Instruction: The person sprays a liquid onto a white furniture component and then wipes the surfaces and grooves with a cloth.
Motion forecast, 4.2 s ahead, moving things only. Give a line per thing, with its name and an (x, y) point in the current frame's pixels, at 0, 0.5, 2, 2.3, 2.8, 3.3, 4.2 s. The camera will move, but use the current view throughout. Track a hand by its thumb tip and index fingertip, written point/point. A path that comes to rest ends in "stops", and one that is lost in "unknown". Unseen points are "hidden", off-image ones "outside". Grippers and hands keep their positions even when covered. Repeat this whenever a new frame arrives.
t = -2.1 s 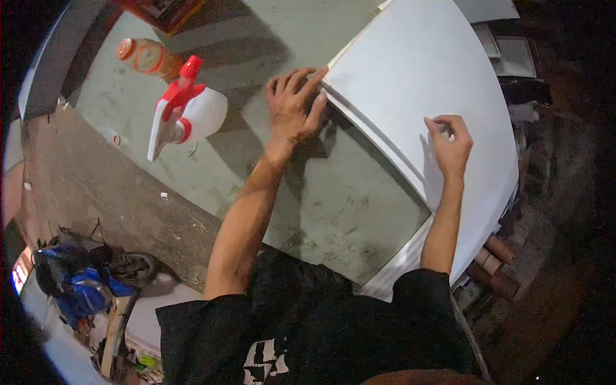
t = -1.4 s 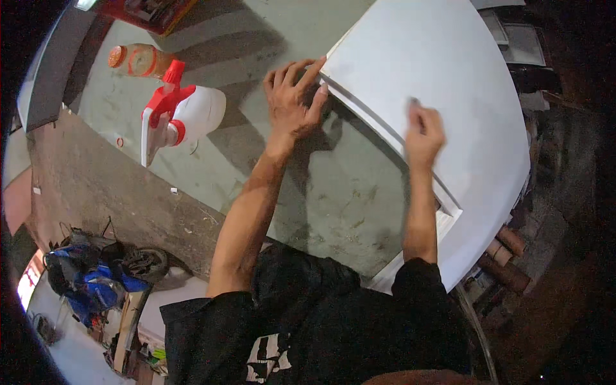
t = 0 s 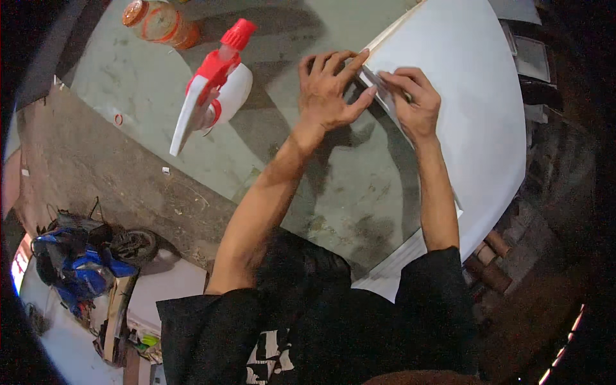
right hand: (388, 82)/(383, 70) (384, 90)/(376, 75) (391, 96)/(381, 80) (387, 91)/(379, 77) (380, 84)/(374, 71) (376, 78)/(374, 71) (376, 80)/(377, 75)

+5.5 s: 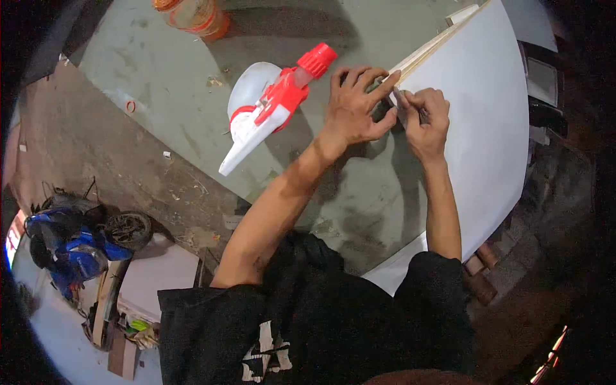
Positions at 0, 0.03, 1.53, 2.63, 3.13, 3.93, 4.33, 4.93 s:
small grey cloth: (399, 94) (399, 92) (452, 123) (484, 154) (466, 152) (453, 215) (461, 217) (456, 212)
left hand: (394, 111)/(401, 74) (394, 111)/(401, 73) (388, 80)/(395, 74) (387, 76)/(394, 68) (373, 55)/(372, 46) (366, 57)/(348, 39) (358, 49)/(332, 31) (353, 43)/(326, 34)
right hand: (403, 97)/(406, 96) (401, 96)/(405, 94) (446, 116)/(445, 118) (485, 147)/(484, 148) (460, 145)/(459, 145) (453, 210)/(454, 210) stops

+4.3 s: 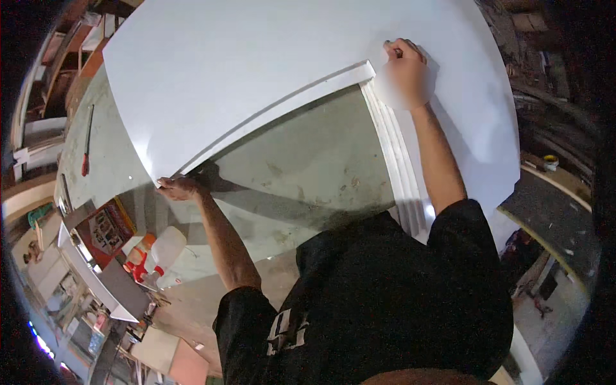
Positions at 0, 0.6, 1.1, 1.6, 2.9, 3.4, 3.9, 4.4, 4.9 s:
small grey cloth: (389, 46) (373, 56) (380, 52) (390, 87) (385, 77) (385, 55) hidden hidden hidden
right hand: (384, 52)/(383, 51) (372, 59)/(376, 59) (384, 57)/(387, 55) (390, 88)/(394, 88) (391, 85)/(394, 88) (385, 59)/(391, 59) (400, 82)/(408, 87) (403, 106)/(405, 106) (407, 123)/(412, 125)

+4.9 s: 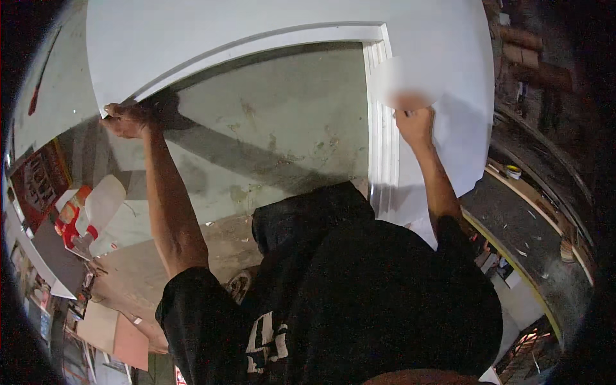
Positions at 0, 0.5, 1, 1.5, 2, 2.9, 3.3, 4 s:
small grey cloth: hidden hidden (406, 118) (385, 120) (422, 79) (395, 111) (393, 99) hidden
right hand: (393, 91)/(397, 94) (394, 115)/(395, 115) (407, 120)/(409, 119) (387, 120)/(390, 118) (421, 79)/(424, 77) (391, 112)/(394, 112) (392, 103)/(395, 106) (407, 108)/(408, 105)

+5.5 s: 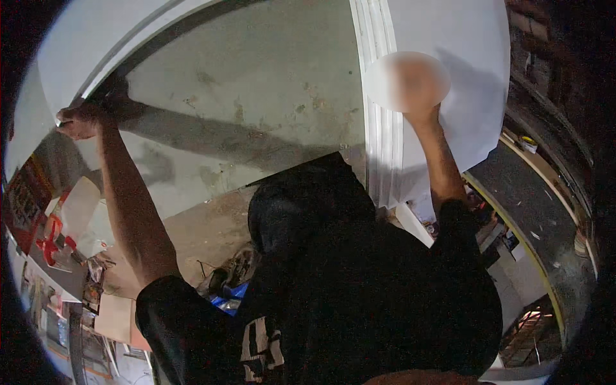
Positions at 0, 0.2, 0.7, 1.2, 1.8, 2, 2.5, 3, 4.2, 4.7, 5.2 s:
small grey cloth: hidden (393, 53) (398, 34) (401, 64) (392, 62) (427, 99) (420, 70) (402, 27) (389, 49) stops
left hand: (54, 115)/(70, 114) (55, 118)/(69, 115) (59, 115)/(69, 114) (59, 119)/(65, 122) (59, 110)/(69, 110) (57, 110)/(67, 109) (170, 118)/(141, 120) (174, 98)/(141, 111) (169, 107)/(143, 111) (189, 98)/(163, 101) (192, 97)/(170, 99)
right hand: (396, 66)/(399, 67) (395, 65)/(398, 65) (403, 40)/(405, 37) (395, 57)/(400, 60) (384, 66)/(395, 64) (425, 90)/(425, 86) (432, 71)/(436, 63) (409, 30)/(404, 21) (397, 52)/(391, 53) (396, 46)/(387, 41) (395, 58)/(398, 56)

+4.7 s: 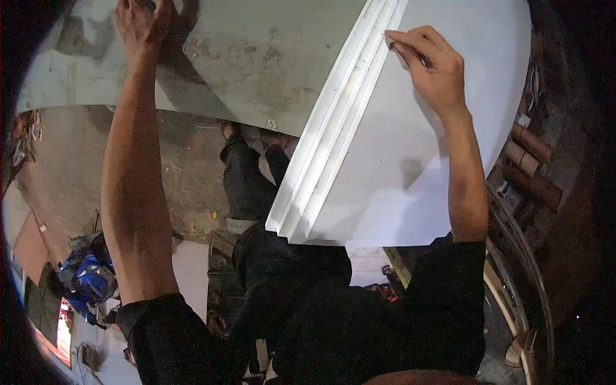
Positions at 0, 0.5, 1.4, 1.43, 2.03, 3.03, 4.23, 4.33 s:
small grey cloth: (390, 40) (387, 42) (381, 46) (381, 46) (388, 71) (371, 102) (371, 103) (380, 93)
right hand: (395, 47)/(389, 35) (387, 60)/(392, 60) (383, 61)/(382, 61) (387, 49)/(386, 49) (386, 71)/(389, 67) (375, 88)/(382, 95) (370, 94)/(376, 99) (373, 84)/(379, 88)

